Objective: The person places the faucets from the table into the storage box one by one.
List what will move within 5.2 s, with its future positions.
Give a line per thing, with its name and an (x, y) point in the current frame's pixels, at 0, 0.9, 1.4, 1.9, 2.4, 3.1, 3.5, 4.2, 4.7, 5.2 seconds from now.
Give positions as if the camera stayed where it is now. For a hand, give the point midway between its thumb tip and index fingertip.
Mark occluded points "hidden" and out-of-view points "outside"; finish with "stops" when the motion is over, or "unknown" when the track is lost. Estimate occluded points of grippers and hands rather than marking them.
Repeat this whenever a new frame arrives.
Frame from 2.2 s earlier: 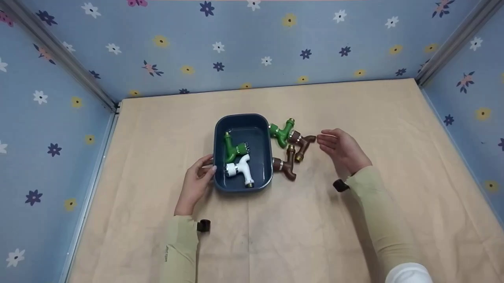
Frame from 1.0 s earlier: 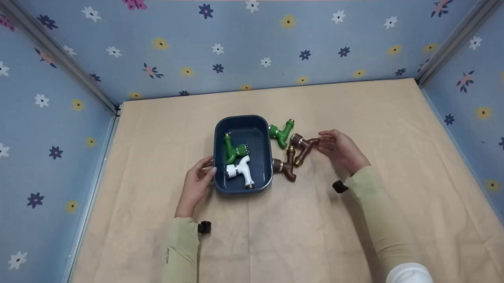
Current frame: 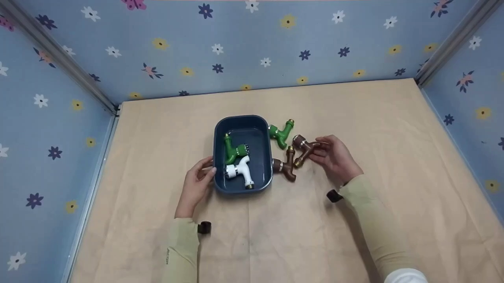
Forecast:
brown faucet: (305, 147) (303, 148) (306, 148) (310, 146) (304, 143) (284, 140) (270, 140) (250, 143) (242, 143) (238, 141)
right hand: (312, 137) (306, 140) (309, 139) (313, 136) (307, 133) (286, 129) (272, 128) (251, 130) (243, 129) (238, 127)

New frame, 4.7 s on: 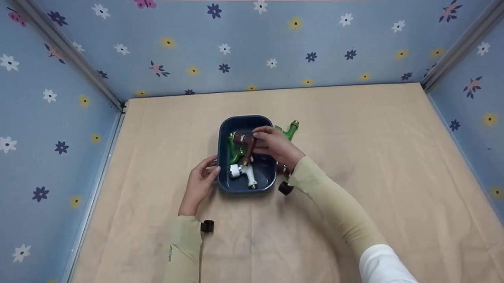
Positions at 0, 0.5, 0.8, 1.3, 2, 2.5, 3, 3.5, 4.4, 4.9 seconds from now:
brown faucet: (247, 143) (243, 140) (241, 140) stops
right hand: (248, 129) (243, 127) (242, 127) (238, 129) (241, 126) (247, 124) (254, 124) (258, 132) (273, 141) (289, 142)

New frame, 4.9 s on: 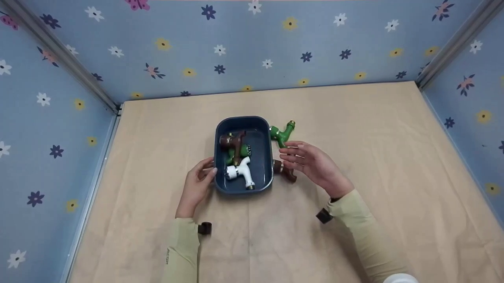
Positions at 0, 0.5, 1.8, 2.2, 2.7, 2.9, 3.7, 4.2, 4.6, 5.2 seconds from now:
right hand: (286, 142) (290, 147) (295, 140) (293, 140) (293, 140) (294, 141) (292, 144) (291, 151) stops

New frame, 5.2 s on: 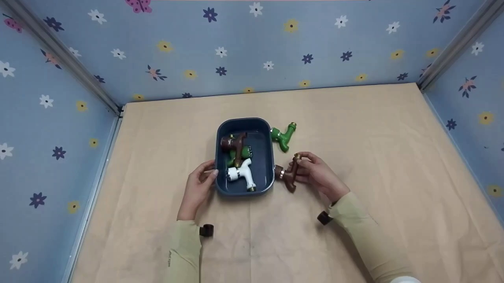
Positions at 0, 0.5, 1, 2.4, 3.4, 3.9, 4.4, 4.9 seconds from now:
brown faucet: (287, 175) (288, 178) (292, 179) (297, 173) (269, 171) (262, 172) (257, 169) (256, 170)
right hand: (290, 156) (291, 158) (295, 159) (301, 153) (271, 148) (264, 148) (259, 146) (259, 147)

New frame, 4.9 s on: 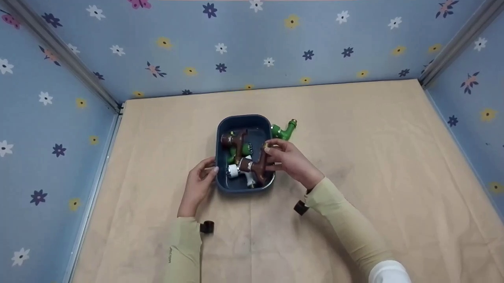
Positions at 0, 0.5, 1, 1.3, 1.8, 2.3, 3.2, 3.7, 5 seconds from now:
brown faucet: (257, 167) (255, 166) (251, 170) (249, 171) (249, 173) (249, 175) stops
right hand: (259, 144) (257, 144) (252, 146) (249, 148) (247, 149) (246, 147) (251, 146) (261, 142) (281, 145)

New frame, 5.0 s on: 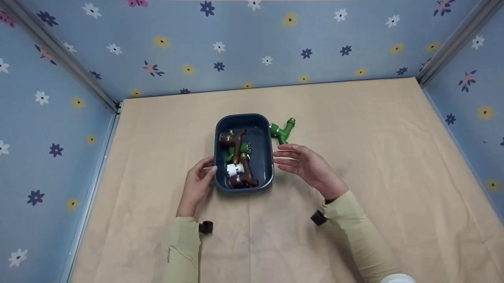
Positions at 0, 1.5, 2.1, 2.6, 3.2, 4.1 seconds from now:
right hand: (279, 144) (304, 137) (303, 126) (301, 118) (296, 113) (297, 111)

